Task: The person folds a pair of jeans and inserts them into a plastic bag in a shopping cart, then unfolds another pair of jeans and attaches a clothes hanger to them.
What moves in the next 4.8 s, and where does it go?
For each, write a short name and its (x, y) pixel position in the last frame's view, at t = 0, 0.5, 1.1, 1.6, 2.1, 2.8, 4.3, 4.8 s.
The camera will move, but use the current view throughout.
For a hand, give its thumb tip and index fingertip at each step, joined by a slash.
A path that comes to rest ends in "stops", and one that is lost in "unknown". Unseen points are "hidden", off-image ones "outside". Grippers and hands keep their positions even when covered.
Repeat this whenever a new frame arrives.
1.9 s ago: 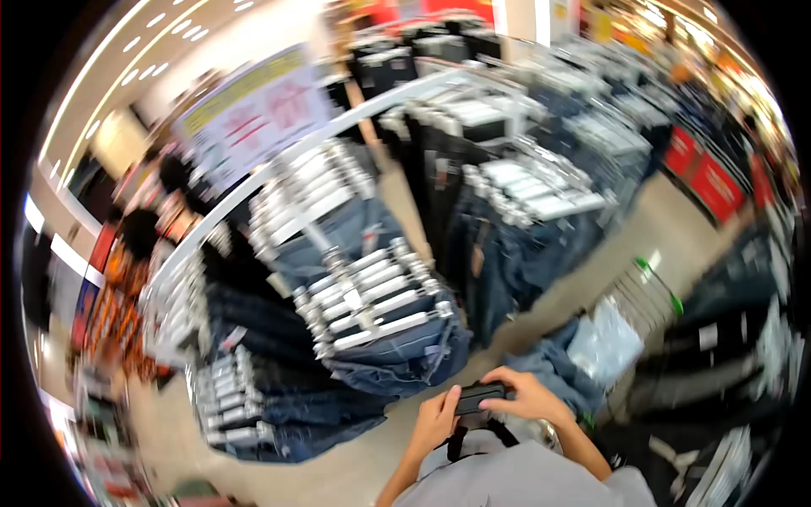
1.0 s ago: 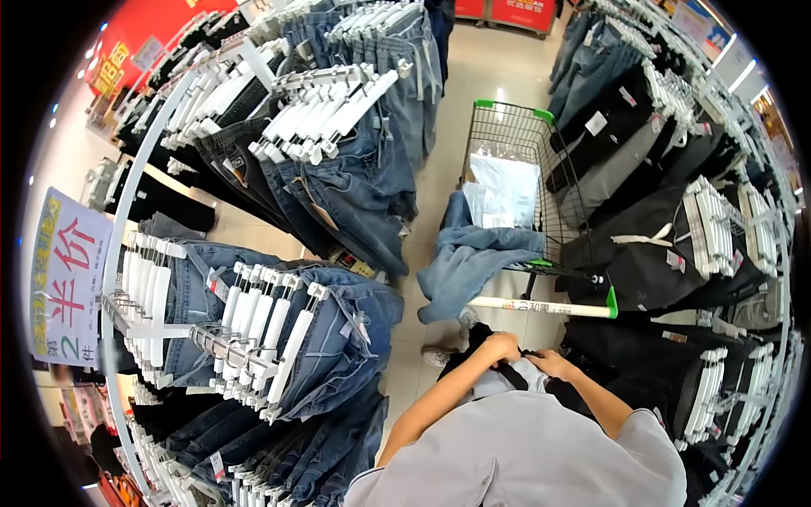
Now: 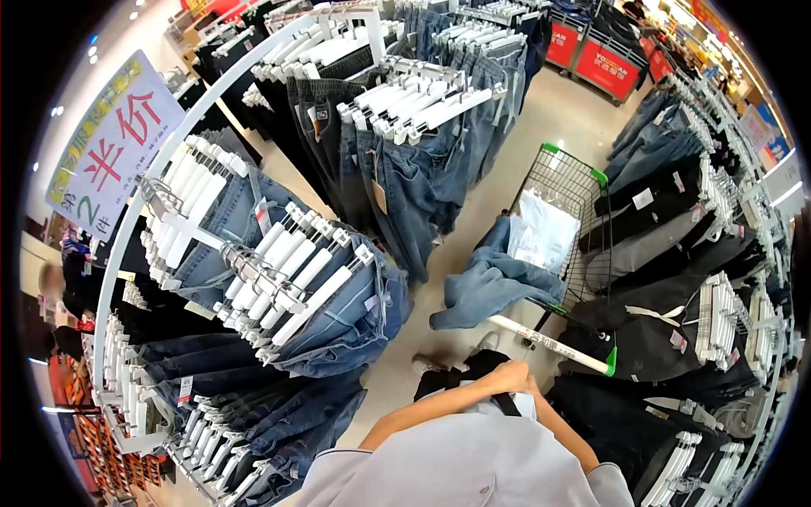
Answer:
blue jeans with brown leather patch: (492, 279) (492, 279) (484, 301) (502, 284) (570, 261) (448, 389) (367, 382) (428, 350)
left hand: (523, 382)/(518, 377) (510, 364)/(504, 363) (424, 424)/(416, 429) (461, 387)/(451, 392) (464, 407)/(444, 392) outside outside (436, 440)/(374, 454)
right hand: (506, 380)/(505, 366) (532, 405)/(531, 399) (561, 280)/(562, 290) (565, 254)/(566, 257) (614, 244)/(625, 248) outside (441, 473)/(460, 403) (450, 493)/(485, 439)

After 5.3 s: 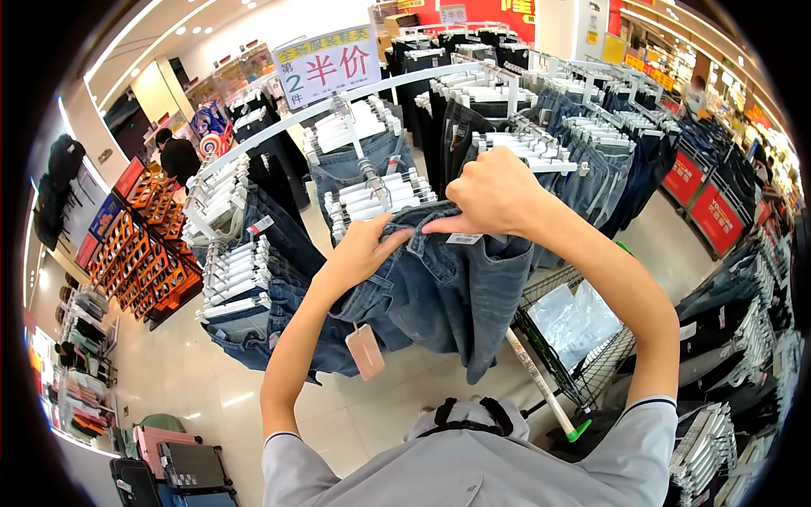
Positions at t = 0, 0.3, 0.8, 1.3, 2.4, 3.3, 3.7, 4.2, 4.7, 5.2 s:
blue jeans with brown leather patch: (437, 281) (433, 295) (421, 286) (424, 284) (441, 267) (392, 287) (363, 304) (316, 302) (398, 290) (453, 344)
left hand: (409, 234)/(394, 234) (423, 229)/(402, 241) (397, 245)/(401, 237) (391, 243)/(404, 245) (416, 239)/(410, 222) (364, 274)/(340, 257) (354, 278)/(335, 264) (298, 356)/(311, 350) (366, 369)/(396, 363) (364, 359)/(386, 357)
right hand: (434, 236)/(479, 200) (423, 254)/(463, 219) (400, 215)/(449, 209) (443, 288)/(449, 260) (469, 199)/(438, 162) (374, 290)/(364, 220) (368, 280)/(357, 252) (329, 266)/(306, 245) (366, 153)/(349, 129) (452, 176)/(443, 148)

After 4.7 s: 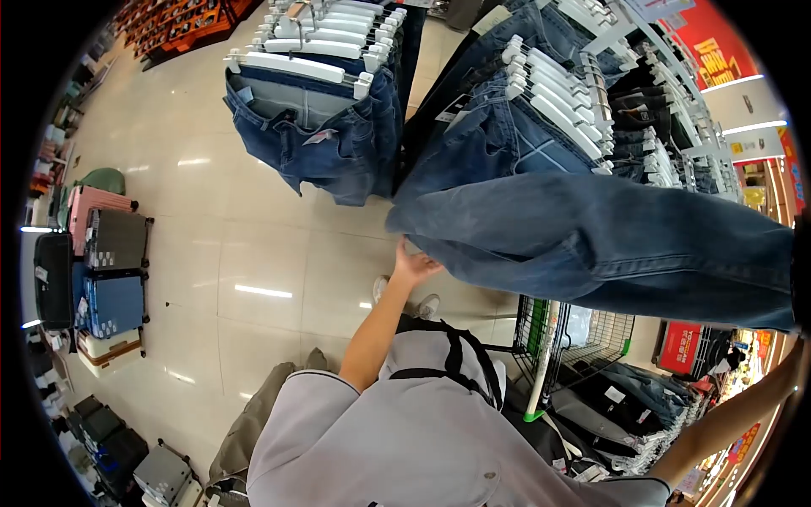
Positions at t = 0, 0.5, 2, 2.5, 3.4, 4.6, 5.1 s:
blue jeans with brown leather patch: (596, 243) (607, 342) (586, 279) (613, 305) (578, 332) (558, 258) (473, 254)
left hand: (402, 233)/(435, 246) (404, 219)/(423, 230) (540, 264)/(548, 239) (602, 335)/(622, 290) (575, 328)/(590, 296) (440, 246)/(426, 232) (453, 232)/(481, 240)

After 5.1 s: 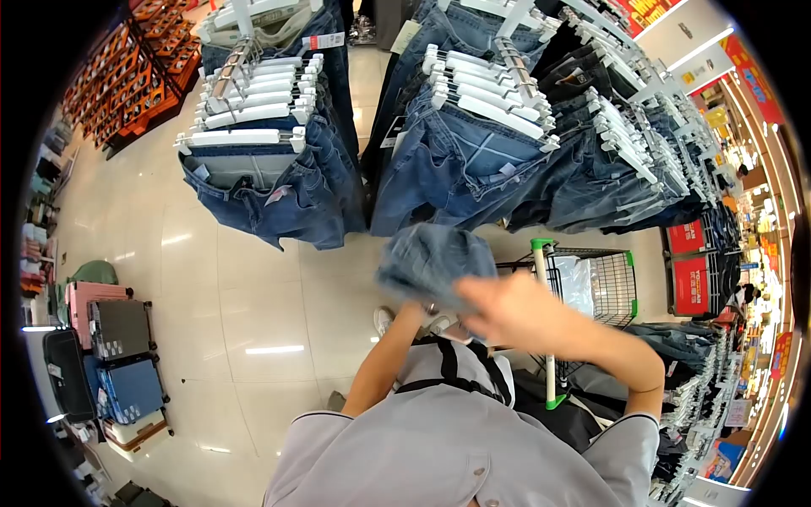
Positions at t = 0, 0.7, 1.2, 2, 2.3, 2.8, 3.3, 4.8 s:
blue jeans with brown leather patch: (437, 266) (438, 279) (483, 314) (606, 350) (600, 375) (581, 380) (584, 377) (597, 372)
translucent white plastic bag: (570, 281) (570, 281) (570, 281) (570, 281) (581, 293) (588, 299) (594, 288) (601, 300)
left hand: (421, 250)/(450, 250) (390, 272)/(414, 270) (459, 303)/(467, 308) (600, 278)/(594, 273) (587, 282)/(589, 277) (597, 286)/(597, 288) (572, 302)/(581, 300) (588, 316)/(584, 308)
right hand: (470, 321)/(471, 298) (493, 313)/(491, 281) (532, 310)/(531, 262) (616, 373)/(609, 371) (607, 388)/(601, 396) (590, 393)/(582, 403) (590, 390)/(585, 398) (598, 399)/(597, 390)

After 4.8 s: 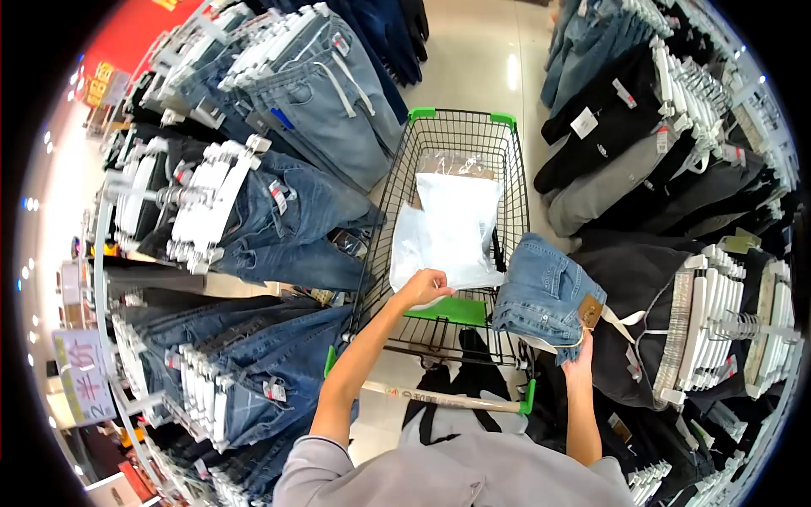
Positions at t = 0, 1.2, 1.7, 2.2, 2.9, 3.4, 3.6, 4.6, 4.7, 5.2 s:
blue jeans with brown leather patch: (545, 298) (536, 387) (540, 377) (536, 378) (533, 368) (525, 364) (523, 366) (523, 352) (519, 352) (510, 345)
translucent white plastic bag: (441, 251) (464, 334) (478, 322) (477, 325) (471, 320) (463, 318) (464, 317) (461, 318) (459, 318) (455, 315)
left hand: (452, 291)/(441, 290) (488, 363)/(499, 351) (486, 377)/(481, 363) (466, 365)/(463, 361) (468, 374)/(462, 371) (475, 381)/(476, 371) (474, 377)/(475, 365) (469, 378)/(468, 367) (474, 381)/(472, 370) (465, 375)/(464, 353)
right hand: (581, 319)/(569, 310) (565, 417)/(558, 407) (558, 404)/(552, 393) (559, 400)/(552, 393) (544, 397)/(542, 388) (537, 390)/(534, 385) (524, 389)/(529, 382) (529, 378)/(529, 373) (518, 377)/(520, 371) (497, 367)/(516, 362)

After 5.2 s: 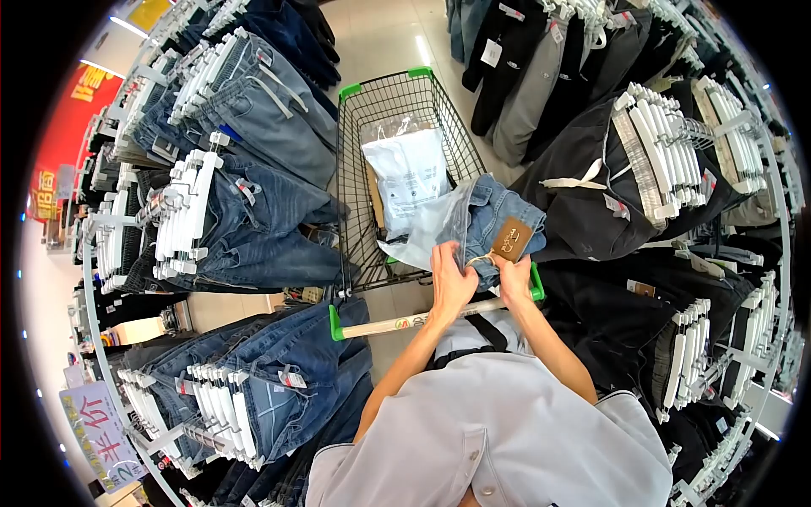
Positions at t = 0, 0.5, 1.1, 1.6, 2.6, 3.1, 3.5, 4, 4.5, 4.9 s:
blue jeans with brown leather patch: (494, 228) (481, 226) (469, 225) (432, 215) (428, 215) (433, 258) (414, 251) hidden hidden hidden
translucent white plastic bag: (435, 228) (418, 234) (407, 222) (417, 217) (458, 222) (438, 254) (408, 251) (412, 252) (341, 321) (336, 346)
left hand: (465, 268)/(454, 245) (451, 201)/(439, 192) (445, 184)/(441, 188) (495, 221)/(498, 207) (432, 263)/(437, 245) (376, 275)/(386, 269) (341, 264)/(340, 248) (331, 256)/(331, 246) (365, 284)/(366, 268) (332, 323)/(322, 309)
right hand: (492, 252)/(508, 245) (481, 261)/(495, 240) (476, 264)/(479, 232) (448, 245)/(459, 218) (431, 195)/(434, 201) (486, 265)/(503, 261) (489, 248)/(486, 246) (516, 220)/(523, 213) (407, 286)/(377, 260) (338, 318)/(319, 309)

